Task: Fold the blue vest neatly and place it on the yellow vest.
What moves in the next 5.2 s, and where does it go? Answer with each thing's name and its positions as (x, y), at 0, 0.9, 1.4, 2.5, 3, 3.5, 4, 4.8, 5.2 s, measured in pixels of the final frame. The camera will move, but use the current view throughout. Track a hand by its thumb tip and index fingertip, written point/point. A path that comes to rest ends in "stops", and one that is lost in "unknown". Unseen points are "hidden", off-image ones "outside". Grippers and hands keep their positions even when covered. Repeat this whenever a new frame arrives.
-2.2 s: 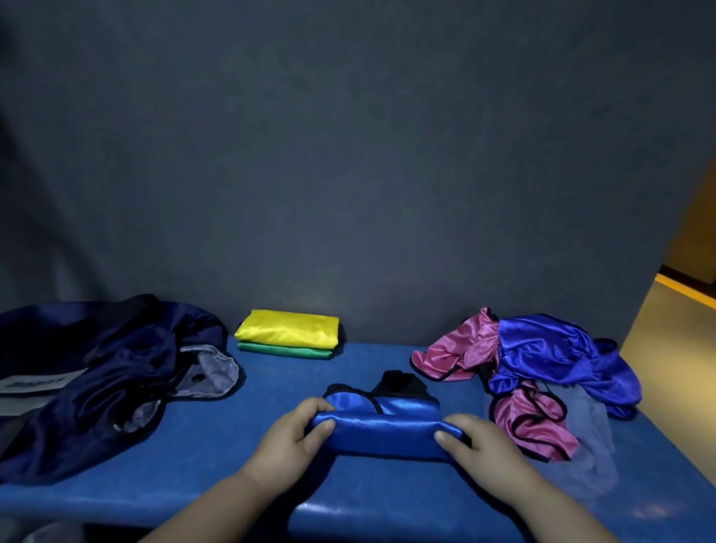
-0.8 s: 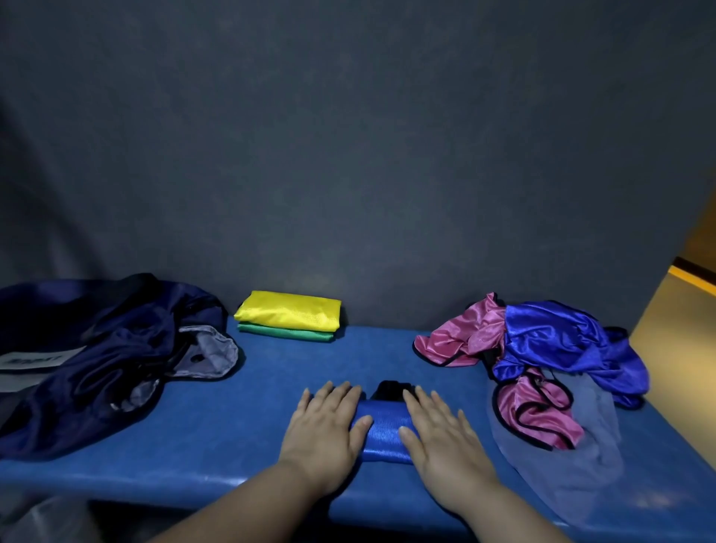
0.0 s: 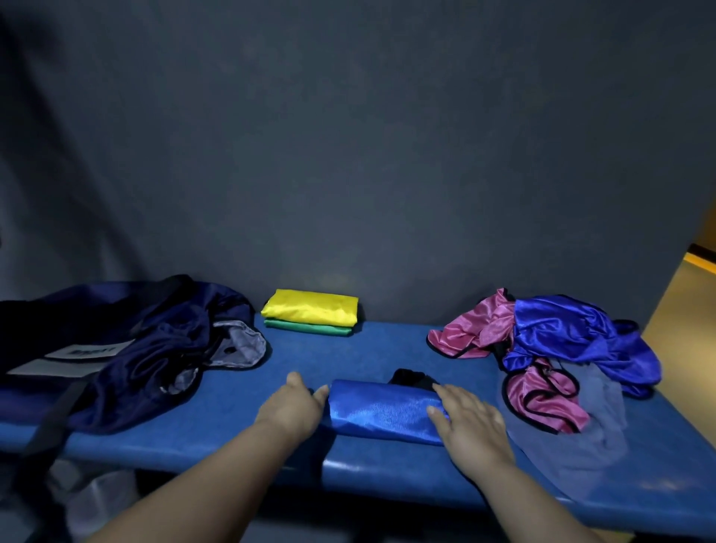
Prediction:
blue satin vest: (386, 410) (345, 311) (319, 300) (309, 304) (312, 304) (311, 304) (308, 303) (317, 306) (313, 302)
left hand: (324, 384)/(301, 389) (297, 291)/(288, 284) (277, 287)/(271, 282) (292, 292)/(288, 282) (292, 292)/(288, 284) (292, 292)/(288, 283) (292, 293)/(288, 284) (292, 292)/(286, 283) (286, 289)/(292, 279)
right hand: (432, 403)/(436, 379) (370, 316)/(381, 306) (352, 292)/(357, 274) (313, 292)/(324, 288) (313, 292)/(330, 292) (306, 298)/(332, 300) (297, 295)/(325, 295) (324, 293)/(347, 295) (313, 305)/(333, 295)

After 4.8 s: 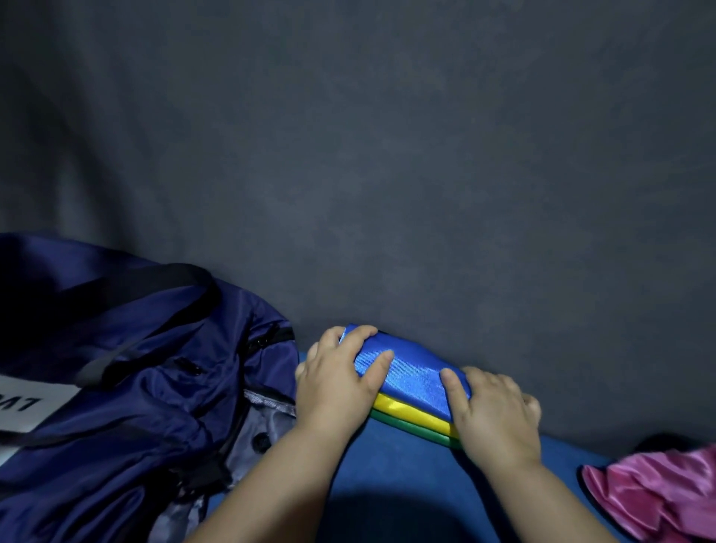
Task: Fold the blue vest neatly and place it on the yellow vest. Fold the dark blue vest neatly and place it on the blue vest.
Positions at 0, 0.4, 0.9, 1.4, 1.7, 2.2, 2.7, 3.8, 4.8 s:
blue satin vest: (409, 373) (411, 370) (410, 371) (420, 368) (443, 378) (415, 368) stops
left hand: (386, 348)/(371, 323) (385, 349)/(394, 330) (403, 360)/(392, 336) (418, 376)/(402, 331) (443, 398)/(423, 367) outside/(558, 504) outside outside outside
right hand: (449, 371)/(457, 365) (426, 390)/(443, 366) (421, 386)/(430, 370) (435, 382)/(446, 352) (493, 413)/(485, 363) outside outside outside outside

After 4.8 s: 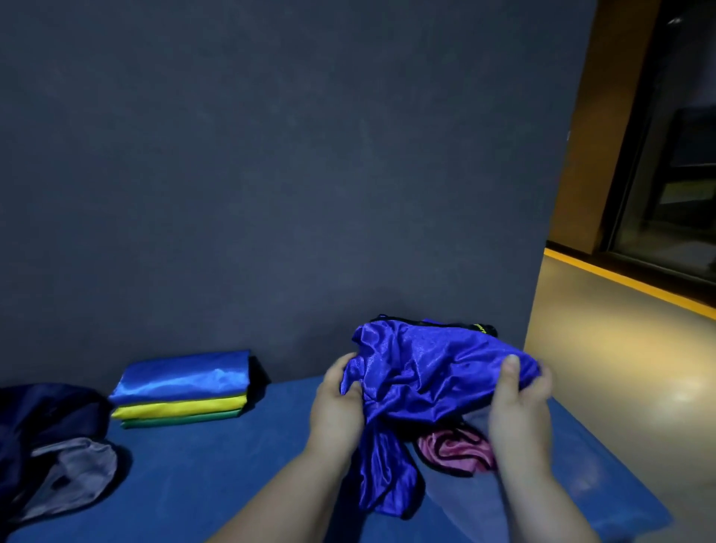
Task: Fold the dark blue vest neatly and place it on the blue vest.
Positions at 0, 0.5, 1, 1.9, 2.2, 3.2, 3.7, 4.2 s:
dark blue satin vest: (425, 375) (440, 357) (439, 352) (430, 366) (413, 364) (318, 367) (321, 417) (319, 413)
gray-blue towel: (470, 493) (470, 493) (470, 493) (470, 493) (470, 493) (438, 419) (445, 429) (448, 392)
left hand: (356, 383)/(366, 353) (444, 335)/(410, 334) (435, 347)/(431, 364) (430, 355)/(428, 354) (377, 356)/(381, 337) (271, 352)/(271, 336) (372, 430)/(360, 398) (350, 432)/(347, 398)
right hand: (511, 354)/(534, 359) (492, 356)/(458, 357) (521, 351)/(505, 345) (474, 366)/(444, 342) (502, 369)/(470, 360) (452, 383)/(443, 376) (406, 434)/(412, 391) (455, 396)/(463, 382)

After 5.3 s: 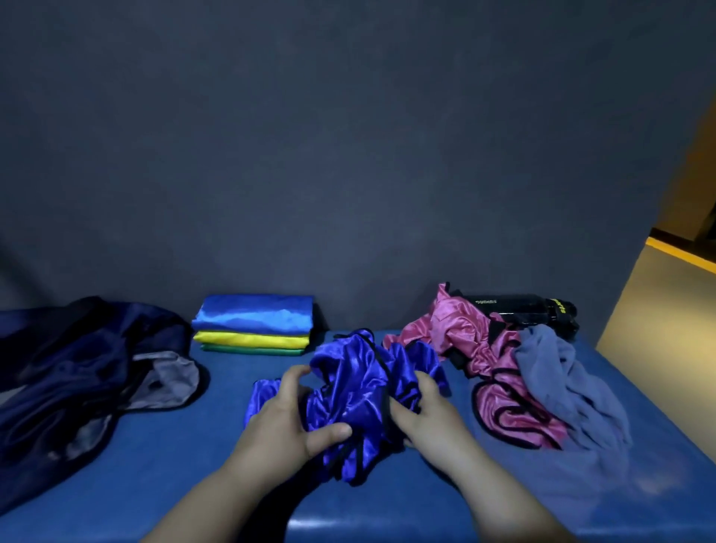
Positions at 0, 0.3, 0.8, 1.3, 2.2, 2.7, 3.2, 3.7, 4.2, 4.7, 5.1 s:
dark blue satin vest: (356, 397) (344, 402) (337, 401) (339, 397) (338, 393) (331, 390) (330, 384) (326, 389) (336, 380) (380, 385) (380, 377)
left hand: (356, 432)/(318, 369) (297, 400)/(295, 395) (250, 363)/(242, 341) (372, 453)/(355, 415) (300, 386)/(312, 369) (350, 410)/(344, 380) (343, 392)/(342, 405) (338, 373)/(337, 390) (350, 412)/(343, 411) (339, 399)/(324, 383) (271, 394)/(283, 392)
right hand: (375, 399)/(392, 377) (400, 374)/(397, 383) (422, 344)/(428, 352) (388, 384)/(386, 389) (379, 395)/(367, 374) (395, 344)/(380, 341) (363, 415)/(375, 321) (368, 370)/(373, 366) (402, 324)/(389, 325) (476, 303)/(457, 305) (495, 299)/(469, 306)

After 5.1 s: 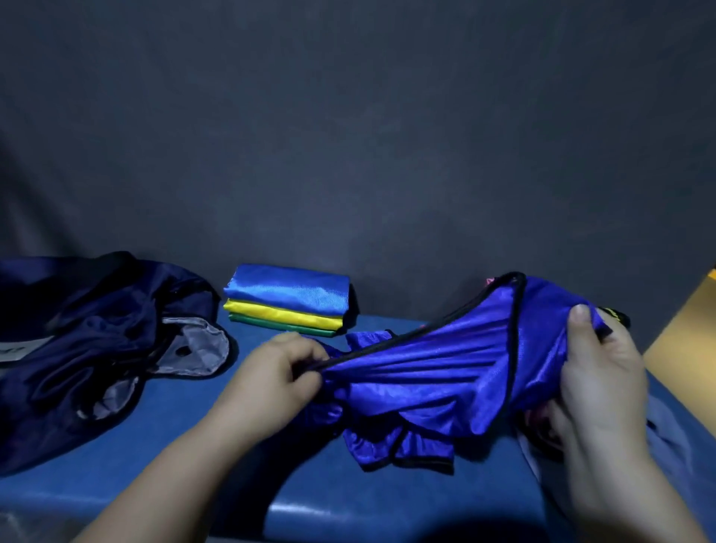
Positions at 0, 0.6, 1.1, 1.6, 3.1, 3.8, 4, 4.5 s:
dark blue satin vest: (442, 375) (382, 412) (364, 403) (376, 428) (369, 405) (373, 404) (374, 402) (382, 401)
left hand: (315, 378)/(331, 377) (398, 394)/(389, 357) (298, 327)/(299, 328) (365, 397)/(331, 351) (370, 356)/(363, 369) (367, 367)/(380, 365) (361, 356)/(380, 364) (400, 427)/(358, 319)
right hand: (581, 305)/(555, 310) (392, 379)/(385, 360) (417, 404)/(418, 396) (418, 392)/(429, 377) (400, 378)/(398, 369) (391, 388)/(402, 348) (413, 378)/(422, 322) (401, 387)/(403, 336)

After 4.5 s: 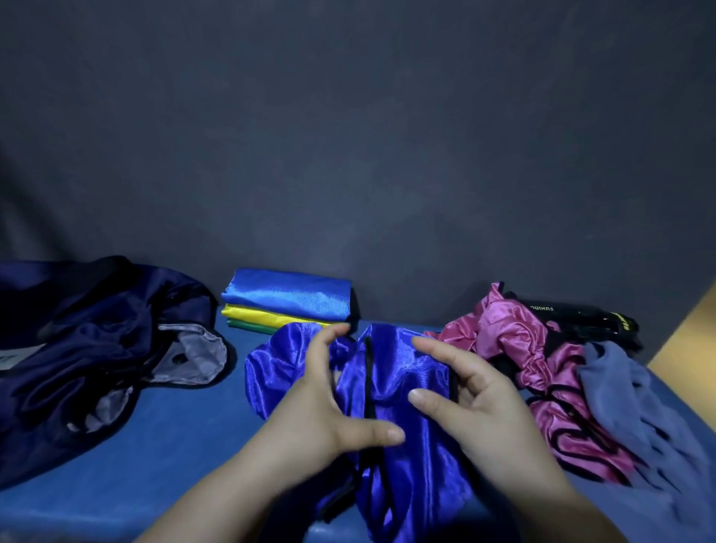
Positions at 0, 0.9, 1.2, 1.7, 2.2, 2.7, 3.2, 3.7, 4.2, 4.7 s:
dark blue satin vest: (386, 414) (388, 426) (389, 422) (373, 441) (365, 461) (396, 318) hidden hidden hidden hidden
left hand: (406, 442)/(361, 327) (382, 398)/(378, 390) (386, 387)/(375, 378) (380, 410)/(368, 405) (343, 280)/(321, 278) outside unknown
right hand: (406, 400)/(408, 345) (423, 392)/(423, 378) (427, 386)/(432, 376) (403, 429)/(400, 412) (453, 272)/(472, 266) unknown

